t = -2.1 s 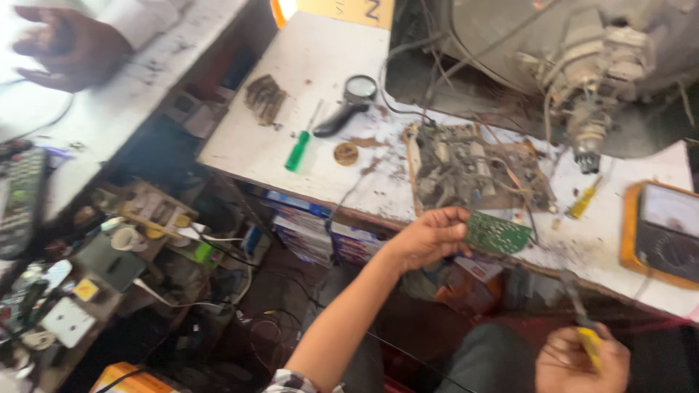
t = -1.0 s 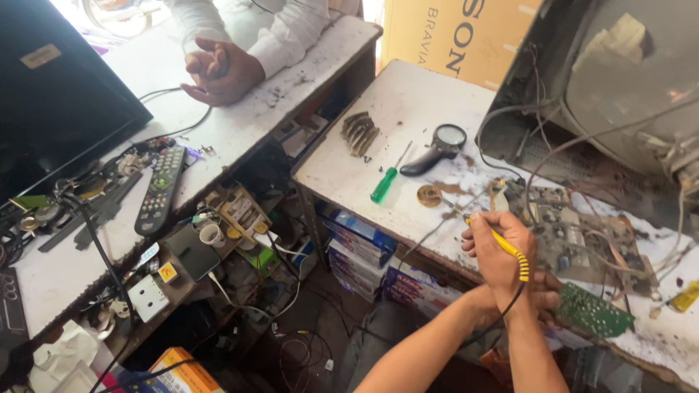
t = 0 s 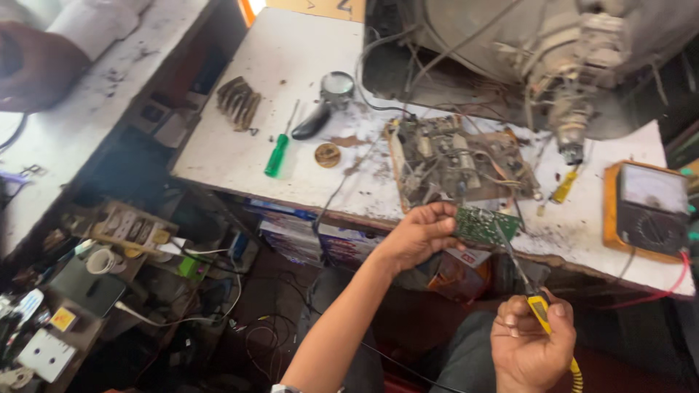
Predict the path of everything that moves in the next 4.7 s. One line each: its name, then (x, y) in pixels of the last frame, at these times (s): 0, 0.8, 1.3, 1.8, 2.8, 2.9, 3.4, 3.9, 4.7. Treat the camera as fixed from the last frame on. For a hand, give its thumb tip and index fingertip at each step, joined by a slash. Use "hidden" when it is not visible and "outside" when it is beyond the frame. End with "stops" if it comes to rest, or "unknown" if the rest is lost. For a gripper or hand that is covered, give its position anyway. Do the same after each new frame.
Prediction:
yellow-handled soldering iron: (536, 303) (508, 290) (508, 291) (518, 296) (513, 291) (510, 287) (508, 287) (538, 304) (510, 286)
right hand: (558, 311)/(544, 303) (527, 294)/(518, 285) (524, 294)/(516, 283) (536, 304)/(527, 296) (530, 298)/(522, 288) (526, 294)/(518, 283) (525, 291)/(517, 280) (556, 314)/(550, 303) (524, 294)/(517, 284)

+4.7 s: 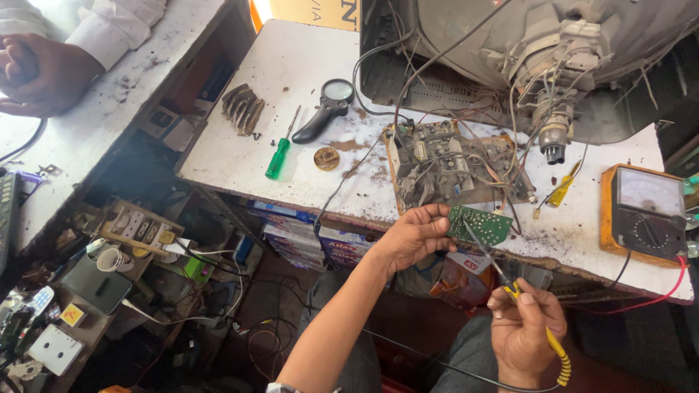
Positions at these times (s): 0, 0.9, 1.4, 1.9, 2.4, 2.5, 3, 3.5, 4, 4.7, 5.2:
yellow-handled soldering iron: (512, 290) (512, 290) (514, 290) (512, 290) (522, 298) (541, 307) (548, 314) (511, 291) (511, 291) (568, 309) (512, 292)
right hand: (526, 299)/(520, 289) (526, 298)/(522, 289) (527, 299)/(522, 289) (527, 299)/(522, 289) (536, 308)/(532, 298) (561, 317)/(553, 308) (569, 322)/(559, 313) (527, 299)/(521, 290) (527, 298)/(520, 288) (585, 319)/(573, 317) (529, 298)/(521, 291)

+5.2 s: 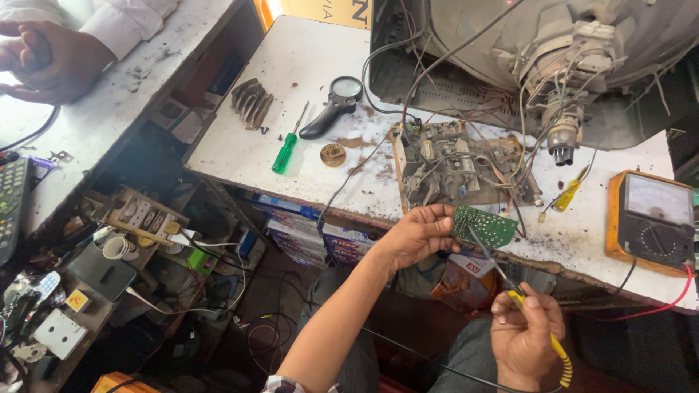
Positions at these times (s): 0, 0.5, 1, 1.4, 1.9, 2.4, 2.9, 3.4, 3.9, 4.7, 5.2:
yellow-handled soldering iron: (516, 295) (513, 291) (512, 291) (512, 295) (568, 316) (515, 293) (512, 290) (508, 297) (574, 319) (513, 289) (509, 292)
right hand: (533, 302)/(525, 294) (531, 299)/(522, 291) (530, 299)/(522, 291) (523, 303)/(520, 293) (585, 324)/(572, 323) (531, 301)/(524, 292) (527, 297)/(520, 290) (516, 306)/(516, 298) (587, 327)/(574, 326) (528, 298)/(523, 289) (517, 299)/(519, 290)

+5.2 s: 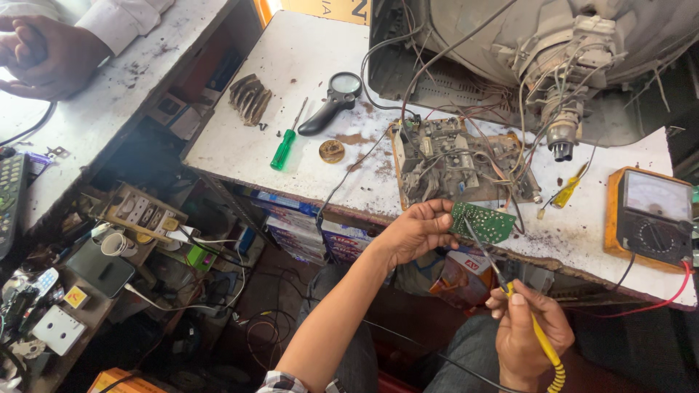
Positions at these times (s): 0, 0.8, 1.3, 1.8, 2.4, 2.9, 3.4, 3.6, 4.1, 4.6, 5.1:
yellow-handled soldering iron: (509, 290) (574, 298) (523, 292) (514, 294) (511, 292) (512, 293) (576, 324) (581, 323) (471, 300) (455, 290) (501, 310)
right hand: (517, 297)/(519, 288) (557, 298)/(545, 291) (543, 302)/(528, 287) (531, 302)/(523, 293) (528, 299)/(521, 292) (526, 301)/(521, 291) (591, 334)/(574, 332) (598, 333)/(584, 333) (492, 288)/(469, 294) (483, 300)/(463, 282) (519, 297)/(500, 319)

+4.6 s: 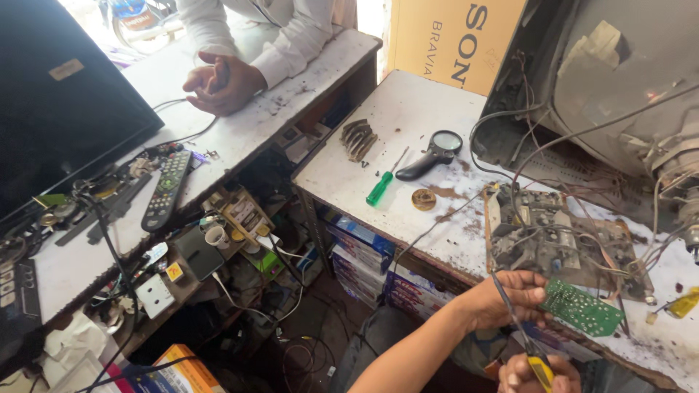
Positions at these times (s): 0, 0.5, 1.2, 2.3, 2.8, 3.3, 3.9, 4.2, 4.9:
small green circuit board: (581, 309) (585, 312) (581, 309) (586, 313) (583, 309) (586, 313) (599, 321) (602, 324) (581, 316)
yellow-handled soldering iron: (537, 364) outside (537, 331) (477, 312) (468, 310) (481, 303) (503, 291) (486, 266) (449, 234)
left hand: (542, 294)/(547, 295) (543, 295)/(551, 294) (540, 295)/(543, 295) (542, 297)/(546, 300) (536, 298)/(543, 298) (539, 300)/(542, 297) (553, 302)/(562, 297) (530, 291)/(545, 304) (544, 304)/(550, 306)
right hand: (569, 384)/(550, 357) outside (563, 358)/(551, 327) (492, 312)/(467, 303) (483, 306)/(465, 296) (536, 316)/(526, 300) (506, 300)/(508, 288) (488, 273)/(489, 262) (440, 237)/(445, 222)

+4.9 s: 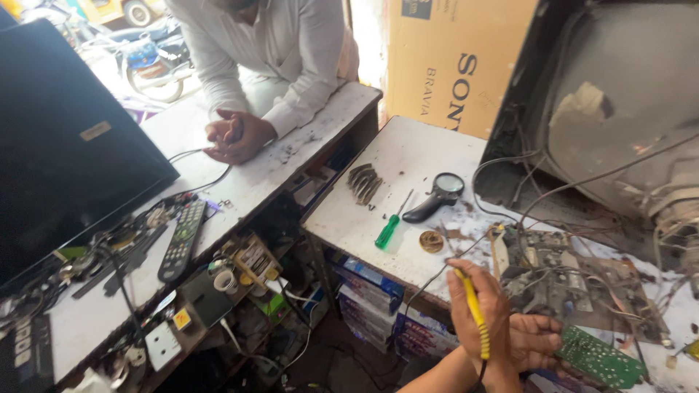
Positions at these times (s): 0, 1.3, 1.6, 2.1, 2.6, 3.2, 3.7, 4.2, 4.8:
small green circuit board: (598, 357) (611, 363) (601, 359) (613, 367) (611, 357) (610, 355) (602, 352) stops
yellow-handled soldering iron: (460, 273) (469, 281) (465, 264) (464, 271) (591, 387) outside outside outside outside
left hand: (559, 344)/(565, 345) (565, 347)/(570, 347) (575, 357)/(583, 358) (560, 352)/(572, 350) (551, 340)/(561, 339) (567, 337)/(574, 332) stops
right hand: (451, 275)/(456, 260) (475, 284)/(468, 271) (468, 264)/(465, 259) (469, 267)/(467, 265) (612, 383)/(586, 363) outside outside outside outside

